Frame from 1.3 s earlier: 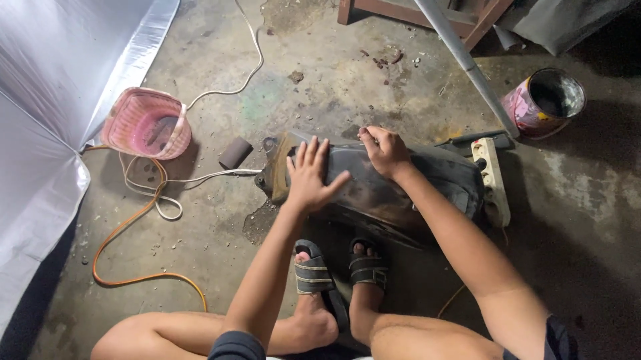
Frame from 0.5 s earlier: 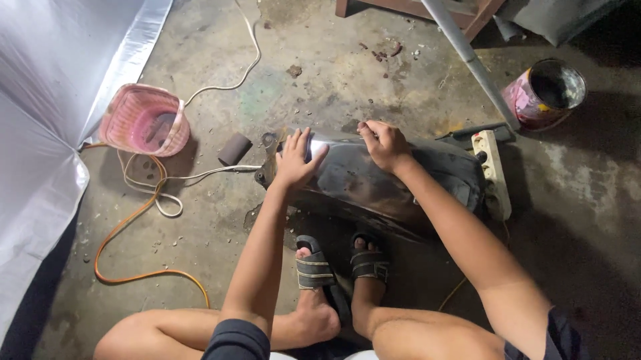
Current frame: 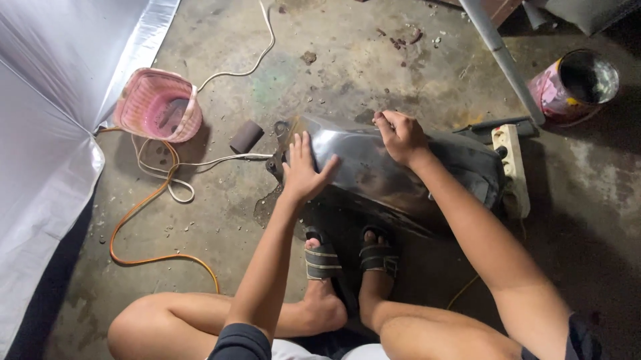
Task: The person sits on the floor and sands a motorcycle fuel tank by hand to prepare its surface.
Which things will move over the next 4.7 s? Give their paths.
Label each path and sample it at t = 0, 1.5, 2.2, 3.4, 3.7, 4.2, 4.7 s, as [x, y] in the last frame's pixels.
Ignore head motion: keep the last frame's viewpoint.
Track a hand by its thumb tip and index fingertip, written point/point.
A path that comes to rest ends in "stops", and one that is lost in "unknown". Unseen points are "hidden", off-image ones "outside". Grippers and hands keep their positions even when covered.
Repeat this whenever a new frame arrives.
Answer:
dark sandpaper piece: [301, 156] [296, 140] [297, 148] [306, 147] [324, 138] [327, 142] [334, 157]
left hand: [337, 156]/[305, 131] [329, 133]/[303, 124] [330, 143]/[298, 130] [349, 153]/[311, 129] [373, 155]/[343, 116] [381, 176]/[350, 125] [385, 200]/[368, 141]

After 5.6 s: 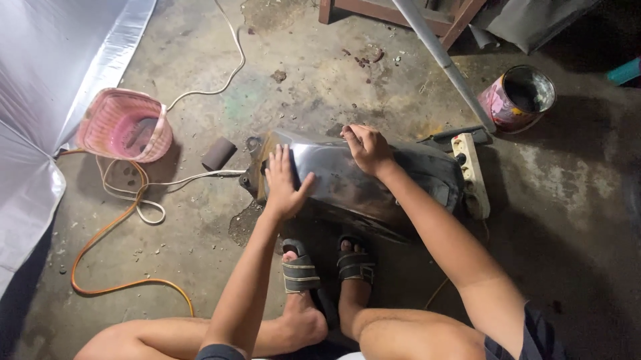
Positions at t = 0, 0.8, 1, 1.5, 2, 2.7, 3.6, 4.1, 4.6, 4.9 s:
dark sandpaper piece: [280, 165] [283, 171] [278, 169] [285, 170] [282, 160] [292, 157] [286, 160] [279, 161] [283, 159] [285, 155]
left hand: [315, 178]/[286, 145] [329, 180]/[284, 152] [318, 175]/[278, 151] [333, 184]/[288, 151] [327, 172]/[294, 139] [331, 174]/[310, 137] [327, 171]/[298, 138] [316, 171]/[289, 140] [322, 169]/[297, 136] [322, 167]/[300, 134]

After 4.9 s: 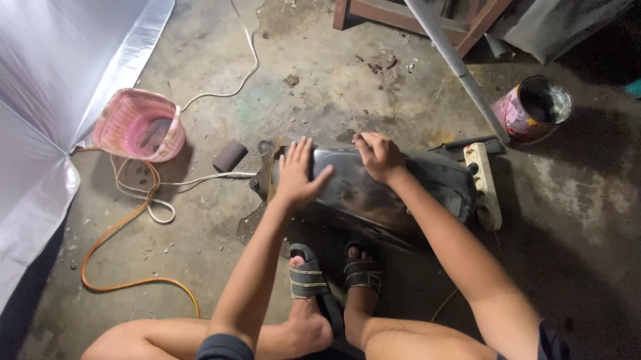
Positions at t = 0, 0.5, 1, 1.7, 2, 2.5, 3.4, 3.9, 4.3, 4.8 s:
dark sandpaper piece: [296, 159] [305, 157] [301, 160] [306, 163] [305, 163] [302, 161] [300, 158] [316, 165] [323, 167] [314, 155]
left hand: [334, 171]/[312, 139] [343, 171]/[326, 140] [342, 176]/[321, 141] [348, 189]/[326, 147] [350, 186]/[327, 146] [341, 180]/[322, 143] [346, 180]/[322, 139] [367, 198]/[341, 151] [373, 207]/[353, 154] [368, 182]/[341, 138]

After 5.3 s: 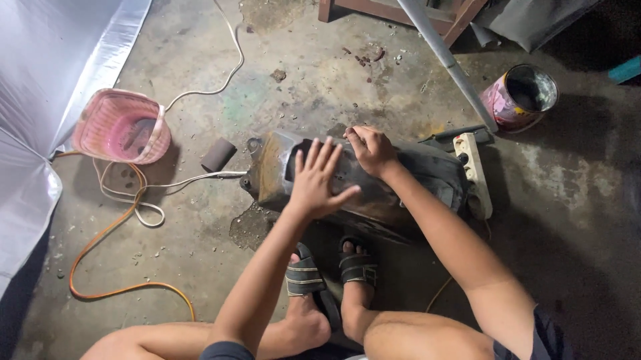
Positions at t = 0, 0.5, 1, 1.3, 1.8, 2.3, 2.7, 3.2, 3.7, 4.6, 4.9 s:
dark sandpaper piece: [311, 159] [299, 153] [306, 156] [307, 162] [290, 153] [301, 163] [289, 157] [285, 158] stops
left hand: [359, 192]/[340, 145] [349, 173]/[321, 134] [356, 184]/[333, 141] [357, 195]/[330, 149] [332, 169]/[307, 134] [348, 192]/[323, 147] [333, 176]/[309, 138] [327, 174]/[300, 140] [314, 163]/[293, 135] [317, 173]/[294, 141] [318, 167]/[298, 136]

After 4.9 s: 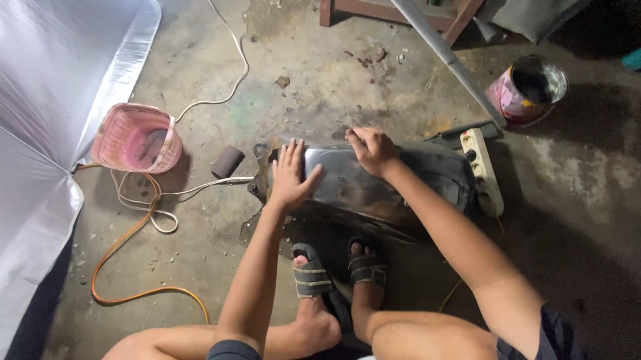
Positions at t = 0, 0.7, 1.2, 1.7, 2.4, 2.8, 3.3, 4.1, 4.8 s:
left hand: [322, 170]/[302, 140] [324, 161]/[294, 145] [335, 170]/[298, 147] [325, 159]/[296, 141] [331, 158]/[299, 137] [340, 167]/[304, 138] [308, 151]/[298, 134] [334, 178]/[309, 144] [331, 173]/[309, 142]

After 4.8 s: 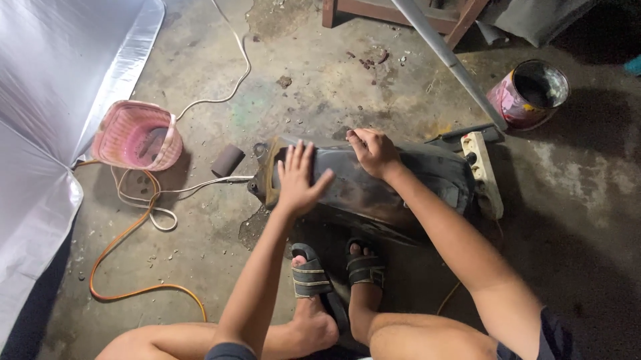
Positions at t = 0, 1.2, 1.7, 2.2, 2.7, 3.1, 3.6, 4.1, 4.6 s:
left hand: [333, 174]/[312, 143] [328, 169]/[298, 143] [339, 173]/[301, 145] [328, 165]/[296, 142] [341, 174]/[304, 143] [344, 174]/[310, 143] [334, 162]/[301, 136] [351, 178]/[327, 140] [348, 170]/[321, 136]

